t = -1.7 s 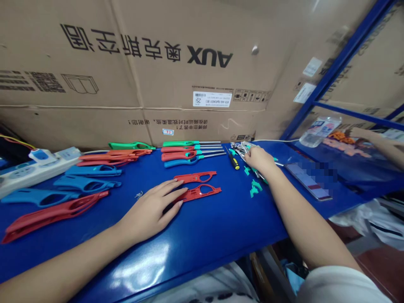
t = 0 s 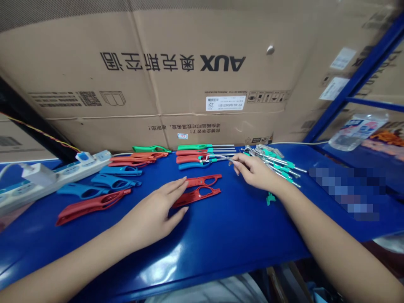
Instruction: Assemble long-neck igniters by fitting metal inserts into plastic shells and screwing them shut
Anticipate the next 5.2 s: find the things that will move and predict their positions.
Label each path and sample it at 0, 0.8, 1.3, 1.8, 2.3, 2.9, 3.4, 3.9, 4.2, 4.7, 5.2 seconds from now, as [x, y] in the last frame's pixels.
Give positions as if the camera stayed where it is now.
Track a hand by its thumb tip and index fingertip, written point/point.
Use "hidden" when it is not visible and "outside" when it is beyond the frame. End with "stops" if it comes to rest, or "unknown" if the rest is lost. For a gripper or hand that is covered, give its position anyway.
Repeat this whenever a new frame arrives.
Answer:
metal neck insert with wires and green collar: [236, 161] [217, 190] [217, 196] [217, 194] [217, 193] [216, 195] [217, 194] [217, 198] stops
left hand: [185, 206]/[191, 182] [186, 199]/[190, 187] [190, 197]/[193, 195] [189, 197]/[194, 195] [189, 198]/[194, 195] [189, 198]/[194, 195] stops
right hand: [234, 162]/[234, 169] [217, 194]/[220, 191] [219, 196]/[218, 199] [220, 194]/[209, 194] [222, 195]/[211, 194] [221, 195]/[213, 200] [219, 195]/[217, 195] [222, 200]/[217, 202] [220, 200]/[219, 202] [217, 199]/[219, 202] [220, 197]/[221, 202]

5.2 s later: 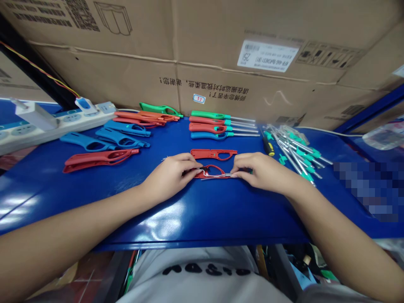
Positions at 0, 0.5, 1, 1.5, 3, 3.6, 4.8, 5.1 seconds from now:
left hand: [200, 170]/[205, 169] [201, 170]/[206, 171] [200, 170]/[205, 170] [202, 171]/[205, 170] [201, 171]/[205, 171] [199, 170]/[204, 170] [201, 174]/[206, 174] [202, 178]/[208, 175]
right hand: [234, 174]/[234, 178] [234, 175]/[235, 180] [232, 175]/[234, 179] [235, 176]/[237, 177] [231, 181]/[237, 178] [230, 181]/[219, 177] [212, 184]/[220, 183] [213, 183]/[225, 183]

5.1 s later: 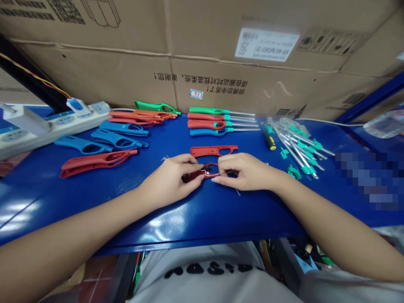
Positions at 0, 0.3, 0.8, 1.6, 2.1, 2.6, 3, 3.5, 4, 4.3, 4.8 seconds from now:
left hand: [204, 176]/[210, 172] [204, 180]/[210, 171] [204, 178]/[210, 171] [201, 179]/[205, 169] [204, 180]/[209, 172] [203, 179]/[210, 172] [203, 180]/[211, 170] [204, 180]/[205, 177] [201, 181]/[211, 174] stops
right hand: [215, 181]/[227, 180] [214, 171]/[213, 168] [215, 169]/[213, 168] [215, 170]/[212, 170] [217, 170]/[218, 172] [216, 168]/[217, 171] [214, 169]/[217, 172] [212, 169]/[217, 173] [224, 178]/[221, 176] [228, 178]/[225, 177] [227, 179]/[227, 177]

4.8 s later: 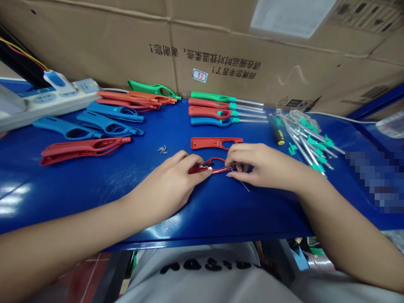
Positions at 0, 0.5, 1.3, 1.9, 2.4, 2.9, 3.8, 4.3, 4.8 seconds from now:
metal neck insert with wires and green collar: [235, 167] [237, 168] [246, 166] [247, 166] [248, 164] [247, 168] [244, 168] [242, 168] [240, 168]
small green plastic trigger: hidden hidden hidden hidden [277, 124] [245, 151] [219, 165] [217, 167] [215, 168]
left hand: [200, 179]/[215, 172] [199, 178]/[215, 172] [200, 174]/[214, 168] [205, 175]/[214, 164] [206, 173]/[212, 164] [204, 175]/[213, 164] [203, 176]/[211, 170] stops
right hand: [230, 175]/[230, 173] [230, 174]/[228, 174] [295, 139]/[298, 143] [291, 146]/[302, 153] [280, 131]/[282, 133] [254, 158]/[253, 156] [230, 168]/[228, 169] [228, 168]/[224, 170] [224, 169]/[224, 171]

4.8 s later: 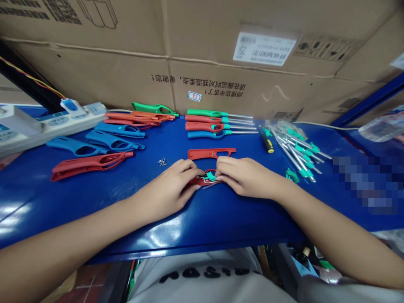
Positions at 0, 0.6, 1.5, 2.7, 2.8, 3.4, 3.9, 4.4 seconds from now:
left hand: [200, 184]/[207, 180] [199, 184]/[205, 177] [198, 184]/[212, 172] [195, 184]/[212, 173] [192, 183]/[212, 177] stops
right hand: [218, 178]/[219, 180] [217, 178]/[218, 180] [216, 180]/[218, 183] [293, 125]/[298, 120] unknown

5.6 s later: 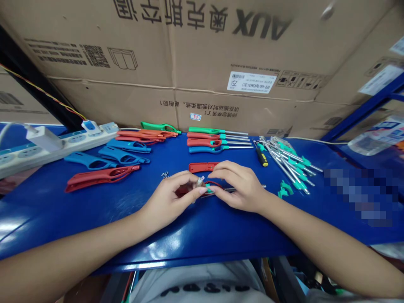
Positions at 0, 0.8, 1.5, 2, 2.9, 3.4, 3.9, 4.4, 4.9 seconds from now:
left hand: [205, 189]/[203, 192] [205, 195]/[208, 191] [203, 186]/[207, 183] [200, 174]/[202, 181] [202, 181]/[203, 181] [203, 183]/[203, 181] [203, 183]/[204, 183] stops
right hand: [212, 188]/[209, 180] [211, 191]/[209, 189] [214, 185]/[213, 184] [209, 195]/[208, 195] [210, 181]/[213, 184] [210, 182]/[211, 185] stops

